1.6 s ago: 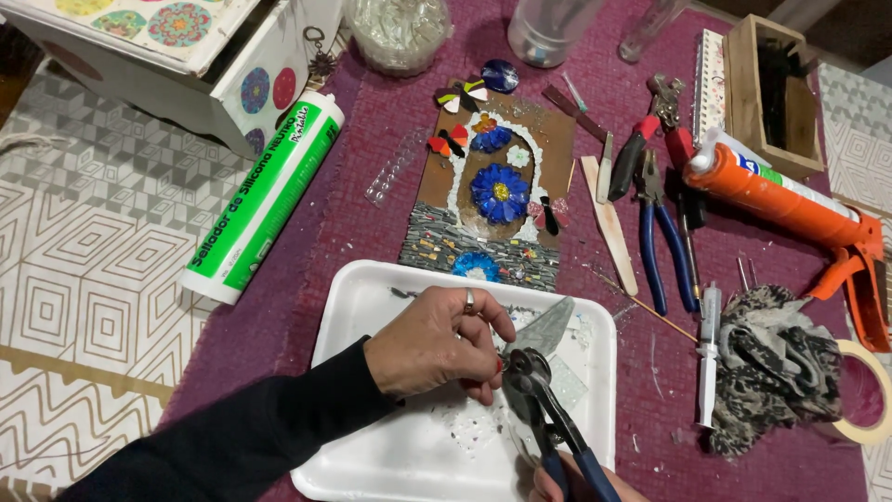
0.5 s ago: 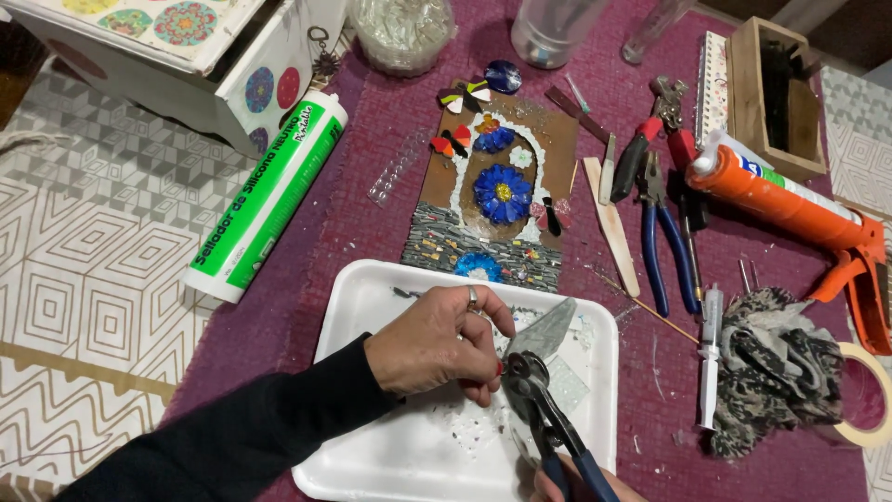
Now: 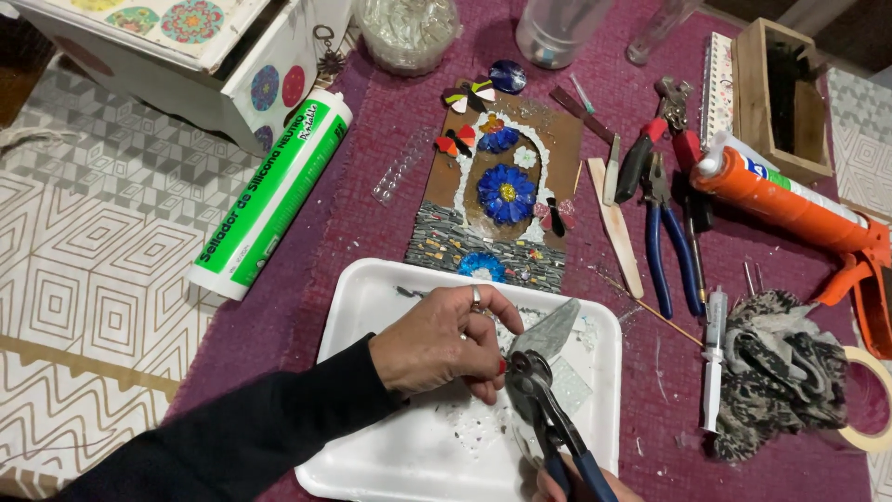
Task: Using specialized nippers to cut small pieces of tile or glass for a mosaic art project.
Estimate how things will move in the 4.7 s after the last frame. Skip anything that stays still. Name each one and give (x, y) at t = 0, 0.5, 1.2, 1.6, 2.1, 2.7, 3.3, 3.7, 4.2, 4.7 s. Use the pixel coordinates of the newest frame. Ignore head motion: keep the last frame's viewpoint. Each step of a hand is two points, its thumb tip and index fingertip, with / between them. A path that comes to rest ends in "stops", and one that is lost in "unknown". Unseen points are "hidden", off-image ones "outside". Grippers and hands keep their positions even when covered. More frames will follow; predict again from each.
blue-handled wheeled glass nippers: hidden (549, 413) (590, 383) (590, 381) (587, 384) (600, 379) (720, 358) (836, 386) (878, 334) (832, 338)
tiny clear glass chip: (507, 364) (504, 363) (511, 344) hidden hidden hidden hidden hidden hidden hidden
left hand: (498, 367)/(514, 332) (494, 368)/(511, 334) (497, 339)/(514, 324) (490, 336)/(513, 311) (490, 309)/(507, 310) (496, 192)/(503, 187) (540, 115)/(546, 110) (568, 216)/(572, 208) (600, 294)/(595, 295) (626, 276)/(627, 270)

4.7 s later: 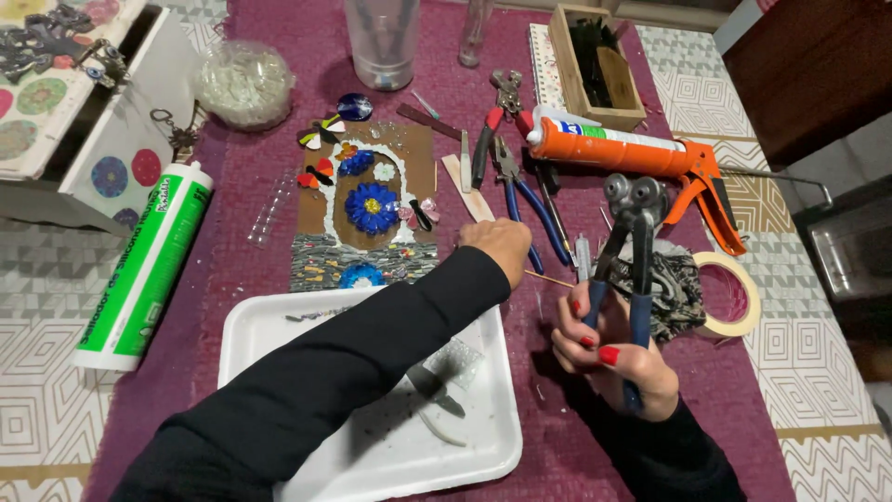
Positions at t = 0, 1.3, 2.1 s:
blue-handled wheeled glass nippers: (626, 257) (467, 354) (492, 345)
left hand: (506, 255)/(508, 249) (355, 313)/(364, 287) (353, 311)/(343, 292)
right hand: (609, 359)/(584, 314) (506, 457)/(476, 424) (525, 452)/(492, 419)

